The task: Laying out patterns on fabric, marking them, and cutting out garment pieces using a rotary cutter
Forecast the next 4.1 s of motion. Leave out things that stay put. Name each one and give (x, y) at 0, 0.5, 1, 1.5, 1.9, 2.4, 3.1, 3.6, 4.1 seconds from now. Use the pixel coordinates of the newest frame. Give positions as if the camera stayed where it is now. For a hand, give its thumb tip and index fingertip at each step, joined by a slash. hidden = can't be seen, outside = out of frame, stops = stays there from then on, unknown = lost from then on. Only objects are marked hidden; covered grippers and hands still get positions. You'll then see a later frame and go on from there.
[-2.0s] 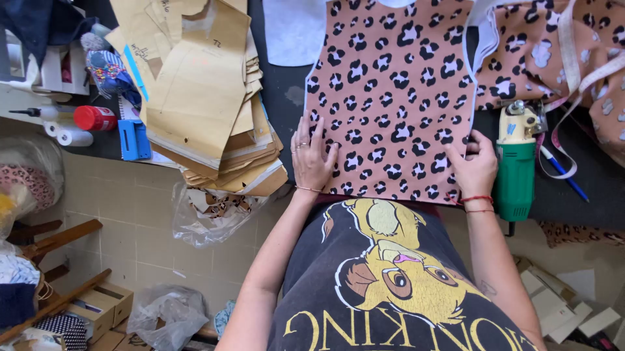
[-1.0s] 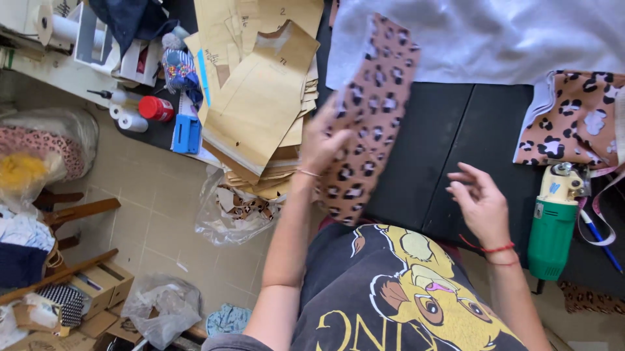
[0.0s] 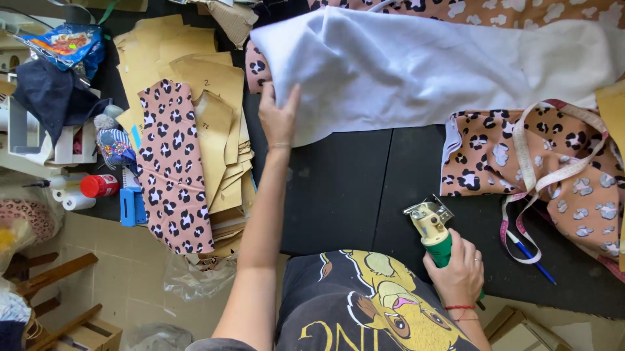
green electric rotary cutter: (437, 242) (437, 239) (431, 235) (446, 237) (445, 237) (444, 235) (455, 238) (459, 249) (459, 249)
large leopard-print fabric with white backing: (459, 88) (426, 127) (473, 120) stops
brown paper bodice pattern: (614, 112) (614, 112) (614, 112) (614, 112) (614, 112) (614, 112) (614, 112) (577, 181) (544, 244)
left hand: (298, 88)/(286, 93) (345, 286)/(356, 268) (220, 35)/outside (346, 189)/(347, 168) (334, 186)/(335, 186) (343, 189)/(342, 190) (343, 188)/(342, 188) (339, 186)/(338, 185) (423, 206)/(432, 208)
right hand: (431, 254)/(451, 231) (426, 249)/(449, 223) (425, 247)/(446, 224) (430, 248)/(456, 225) (430, 247)/(456, 224) (437, 246)/(455, 220) (449, 253)/(462, 224) unknown

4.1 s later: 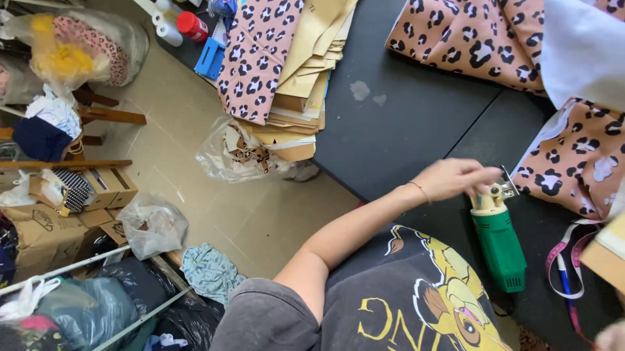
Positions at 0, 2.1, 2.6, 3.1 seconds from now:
large leopard-print fabric with white backing: (557, 93) outside outside outside
brown paper bodice pattern: (607, 253) (281, 58) stops
left hand: (489, 166)/(491, 183) (572, 143)/(558, 133) (600, 25)/(590, 34) unknown
right hand: (597, 254)/(620, 256) outside unknown

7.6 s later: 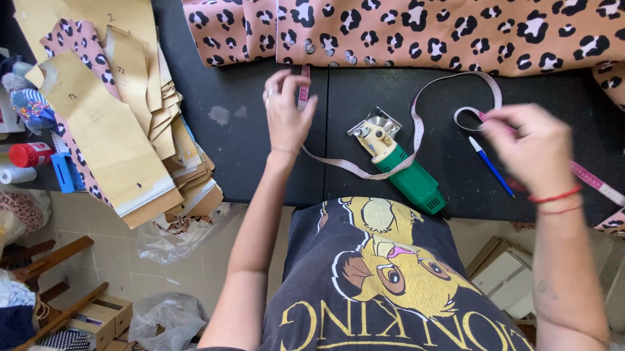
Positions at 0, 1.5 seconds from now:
blue pen: (491, 167) (424, 186)
right hand: (497, 122)/(496, 115) (388, 192)/(411, 162)

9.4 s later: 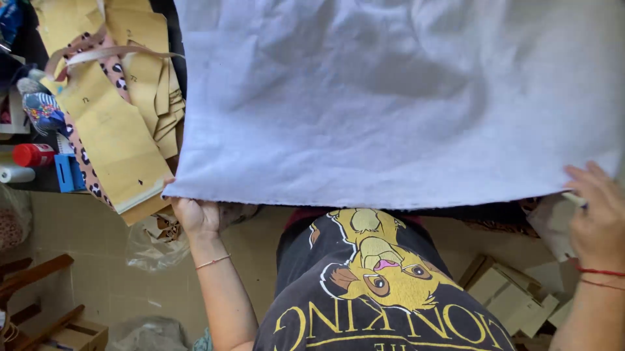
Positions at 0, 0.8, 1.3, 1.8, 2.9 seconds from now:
large leopard-print fabric with white backing: (400, 102) (437, 134) (467, 148) (468, 159) (388, 137)
blue pen: (578, 201) (532, 187) (587, 207) (592, 205) hidden
left hand: (174, 182)/(171, 180) (487, 220)/(508, 213) (368, 189)/(367, 184) (384, 161)/(366, 149) (212, 130)/(203, 120)
right hand: (591, 201)/(562, 181) (549, 146)/(506, 157) (574, 193)/(580, 193) (577, 201)/(589, 202) unknown

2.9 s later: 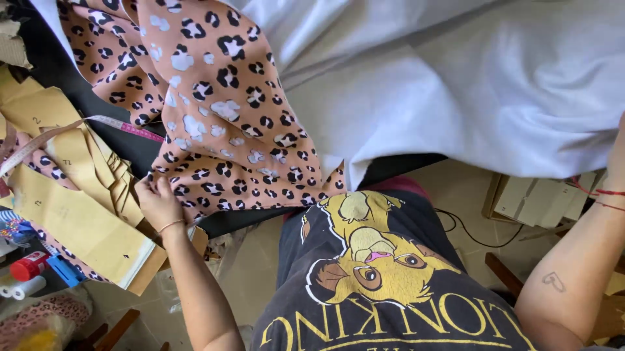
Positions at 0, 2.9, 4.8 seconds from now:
large leopard-print fabric with white backing: (342, 102) (409, 51) (358, 105)
blue pen: hidden (582, 53) (549, 112)
left hand: (164, 178)/(150, 173) (338, 41)/(350, 26) (234, 191)/(229, 203)

